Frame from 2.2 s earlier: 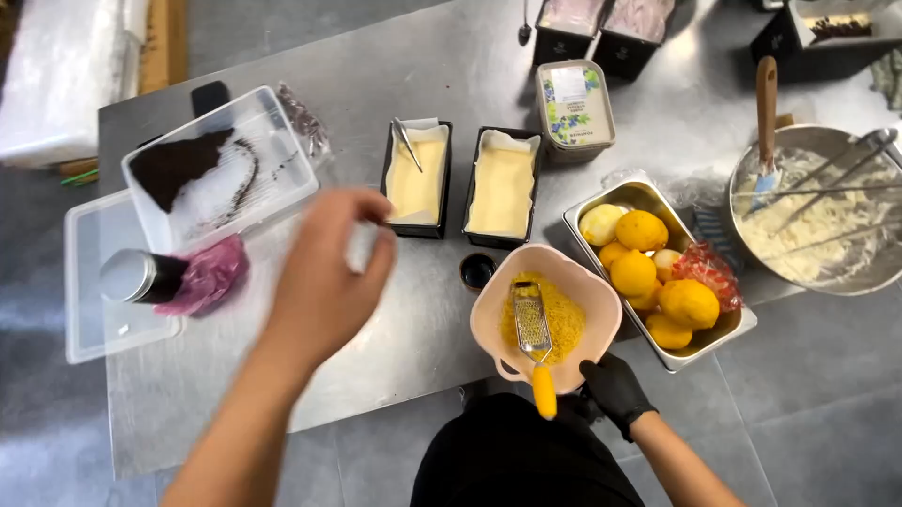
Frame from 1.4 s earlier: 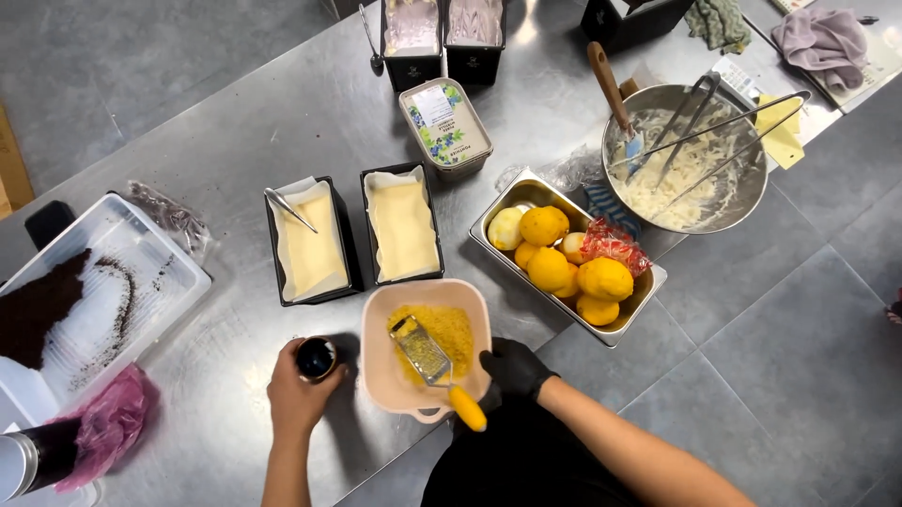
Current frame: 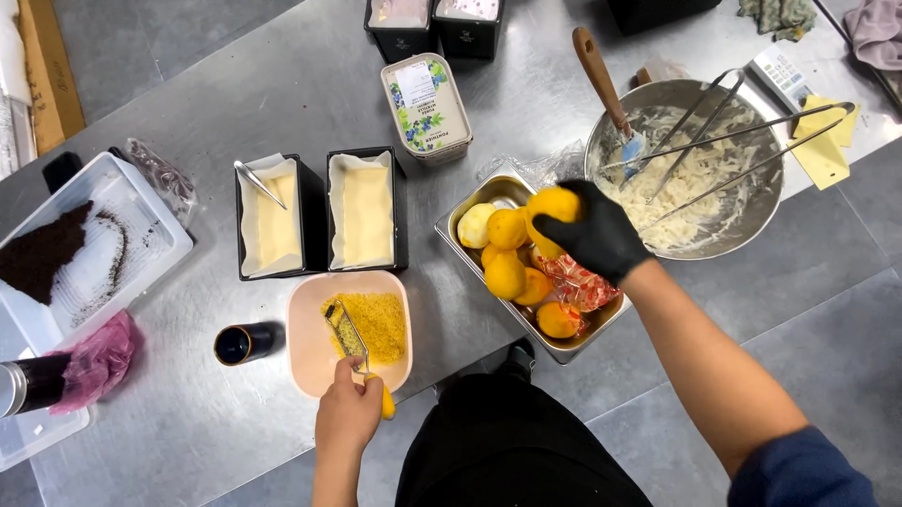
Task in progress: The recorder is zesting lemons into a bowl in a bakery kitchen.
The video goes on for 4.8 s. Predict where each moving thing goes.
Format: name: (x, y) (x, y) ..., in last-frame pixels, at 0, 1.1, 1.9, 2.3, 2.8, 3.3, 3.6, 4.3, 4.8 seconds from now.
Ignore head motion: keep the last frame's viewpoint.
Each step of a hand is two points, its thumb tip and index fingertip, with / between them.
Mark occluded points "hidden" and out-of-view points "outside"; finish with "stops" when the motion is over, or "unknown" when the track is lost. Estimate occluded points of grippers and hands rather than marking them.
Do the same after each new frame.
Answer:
metal grater with yellow handle: (351, 344) (347, 342) (349, 341) (349, 342) (353, 346) (378, 328) (403, 320) (427, 307) (444, 315)
large yellow lemon: (554, 215) (533, 203) (533, 203) (533, 203) (533, 203) (533, 203) (557, 174) (444, 328) (465, 331)
red-patterned plastic bag: (578, 282) (598, 299) (593, 258) (574, 249) (574, 249) (570, 251) (543, 264) stops
left hand: (375, 379)/(356, 366) (351, 387)/(336, 367) (349, 389)/(333, 367) (344, 392)/(333, 366) (342, 399)/(328, 373) (355, 378)/(336, 353) (358, 371)/(348, 340) (353, 367)/(357, 345) (358, 382)/(360, 364)
right hand: (537, 223)/(559, 186) (625, 295)/(617, 277) (629, 248)/(621, 245) (614, 271)/(617, 255) (580, 291)/(584, 265) (593, 221)/(606, 199) (553, 192)/(584, 158) (485, 319)/(478, 301) (493, 323)/(497, 302)

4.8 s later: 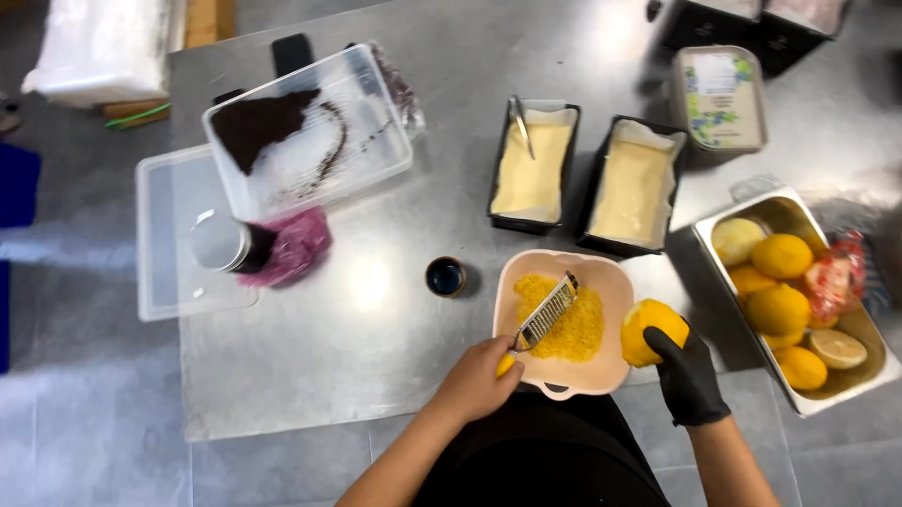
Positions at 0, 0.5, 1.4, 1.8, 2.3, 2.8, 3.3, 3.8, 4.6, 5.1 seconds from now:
pink plastic bowl with zest: (564, 323) (459, 402) (320, 373) (315, 365) stops
metal grater with yellow handle: (541, 321) (446, 402) (339, 360) (366, 359) (363, 364) (355, 370) (359, 365) (362, 366) (355, 369) (346, 362)
large yellow lemon: (653, 332) (539, 376) (371, 393) (354, 363) (355, 359) (354, 365) (350, 353) (358, 349) (364, 350) (346, 370)
left hand: (520, 364)/(515, 346) (439, 460)/(430, 438) (330, 413)/(331, 395) (357, 408)/(360, 366) (354, 411)/(357, 368) (347, 416)/(347, 371) (352, 416)/(351, 368) (353, 417)/(349, 368) (349, 415)/(345, 364) (345, 407)/(336, 360)
right hand: (653, 333)/(649, 314) (537, 381)/(528, 346) (431, 360)/(404, 340) (366, 369)/(402, 316) (374, 359)/(397, 322) (374, 363)/(395, 324) (371, 358)/(394, 322) (376, 354)/(396, 318) (381, 347)/(400, 309) (370, 360)/(386, 323)

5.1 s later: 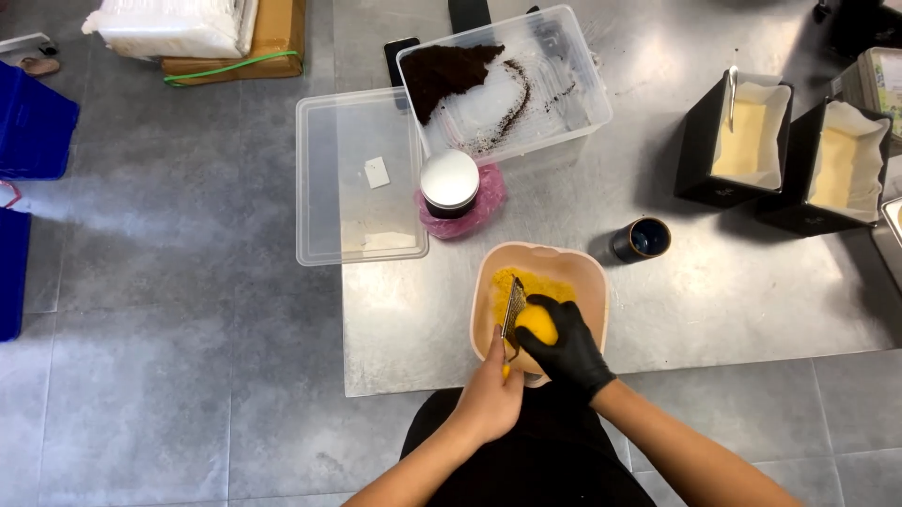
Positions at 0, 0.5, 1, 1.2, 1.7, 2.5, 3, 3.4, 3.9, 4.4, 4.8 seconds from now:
metal grater with yellow handle: (512, 323) (519, 318) (525, 321) (527, 321) (524, 321) (518, 327) (523, 321) (526, 324) (528, 318) (522, 317) (529, 329)
large yellow lemon: (536, 325) (579, 305) (557, 290) (553, 313) (550, 287) (544, 321) (567, 320) (560, 291) (559, 281) (547, 325) (557, 296)
left hand: (518, 366)/(493, 323) (519, 364)/(500, 320) (529, 374)/(501, 327) (528, 373)/(504, 325) (527, 373)/(503, 328) (528, 376)/(498, 330) (526, 368)/(498, 323) (533, 371)/(509, 320) (531, 377)/(508, 331) (527, 368)/(503, 321) (533, 369)/(512, 318)
right hand: (524, 326)/(538, 291) (592, 296)/(572, 283) (532, 305)/(557, 268) (534, 324)/(555, 286) (526, 306)/(550, 272) (527, 326)/(550, 290) (584, 301)/(562, 303) (539, 294)/(563, 264) (538, 294)/(563, 268) (528, 329)/(554, 293) (530, 308)/(552, 282)

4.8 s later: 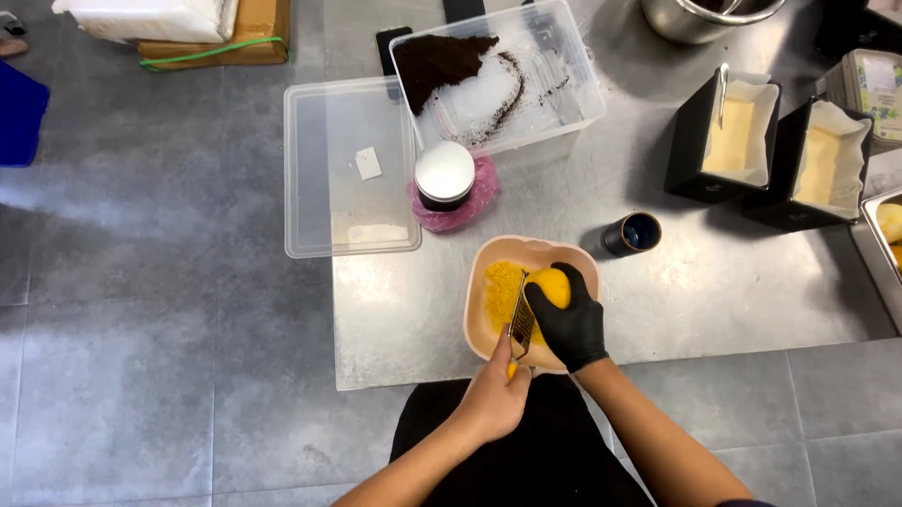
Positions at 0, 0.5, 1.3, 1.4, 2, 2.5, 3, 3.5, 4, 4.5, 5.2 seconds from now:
metal grater with yellow handle: (520, 321) (516, 310) (517, 305) (519, 307) (527, 308) (517, 306) (543, 302) (534, 321) (522, 321) (517, 309) (501, 307)
large yellow lemon: (548, 289) (546, 311) (547, 302) (555, 301) (563, 293) (544, 318) (575, 290) (571, 284) (554, 307) (542, 313) (541, 288)
left hand: (524, 361)/(503, 310) (521, 357)/(502, 314) (523, 358)/(500, 310) (519, 358)/(498, 313) (519, 350)/(502, 305) (643, 330)/(637, 283) (607, 331)/(601, 285) (532, 373)/(510, 324) (525, 369)/(503, 318) (524, 357)/(499, 311) (503, 356)/(491, 310)
right hand: (521, 300)/(543, 274) (528, 313)/(549, 283) (533, 304)/(554, 275) (546, 295)/(555, 274) (553, 298)/(561, 269) (524, 331)/(522, 316) (553, 295)/(585, 262) (543, 296)/(566, 269) (537, 309)/(561, 278) (527, 317)/(543, 282) (530, 292)/(551, 267)

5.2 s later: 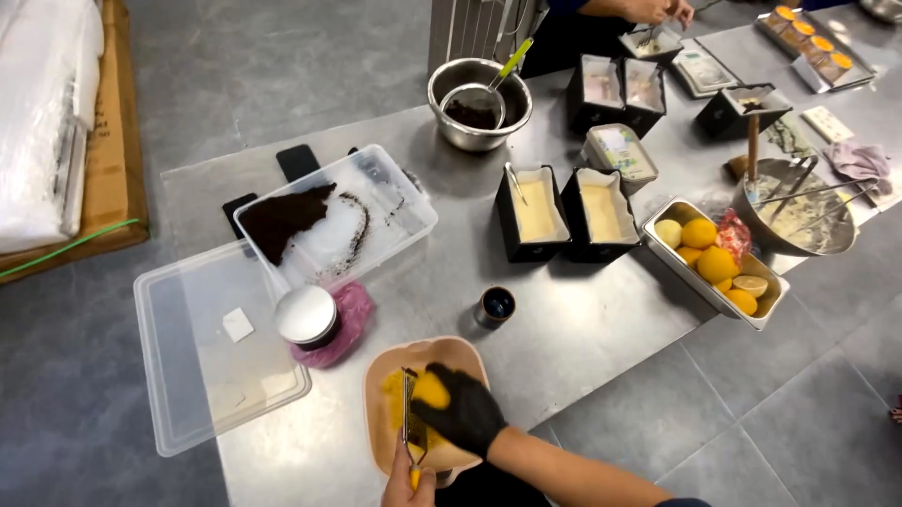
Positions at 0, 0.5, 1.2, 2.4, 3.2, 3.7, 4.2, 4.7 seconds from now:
large yellow lemon: (431, 390) (436, 408) (478, 398) (445, 376) (444, 389) (441, 402) (445, 379) (469, 390)
left hand: (427, 468)/(403, 426) (409, 462)/(400, 432) (429, 463)/(410, 429) (439, 462)/(409, 420) (438, 468)/(408, 426) (431, 454)/(401, 417) (434, 455)/(402, 418) (424, 456)/(394, 421)
right hand: (420, 397)/(435, 367) (424, 427)/(426, 387) (497, 374)/(464, 384) (428, 398)/(439, 360) (429, 401)/(441, 359) (429, 409)/(442, 365) (433, 398)/(449, 366) (486, 387)/(457, 381)

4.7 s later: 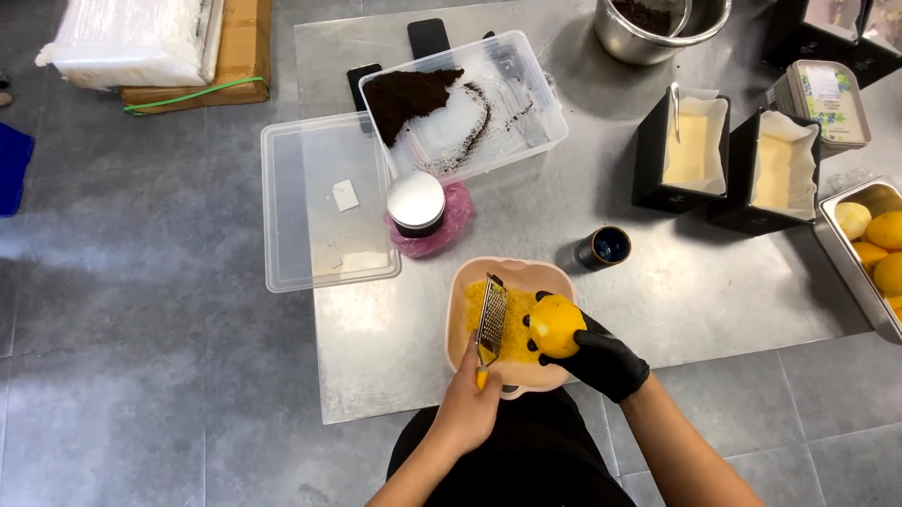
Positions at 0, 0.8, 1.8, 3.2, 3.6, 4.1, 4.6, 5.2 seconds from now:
large yellow lemon: (555, 325) (523, 338) (524, 307) (532, 313) (532, 306) (525, 330) (526, 317) (524, 312)
left hand: (495, 373)/(470, 332) (504, 387)/(479, 338) (503, 386)/(477, 336) (506, 381)/(494, 332) (505, 383)/(493, 339) (502, 391)/(488, 342) (501, 385)/(486, 336) (508, 388)/(489, 339)
right hand: (577, 329)/(543, 313) (502, 349)/(524, 303) (497, 339)/(518, 292) (518, 329)/(535, 283) (512, 323)/(533, 270) (508, 337)/(524, 294) (511, 335)/(532, 303) (513, 330)/(536, 296)

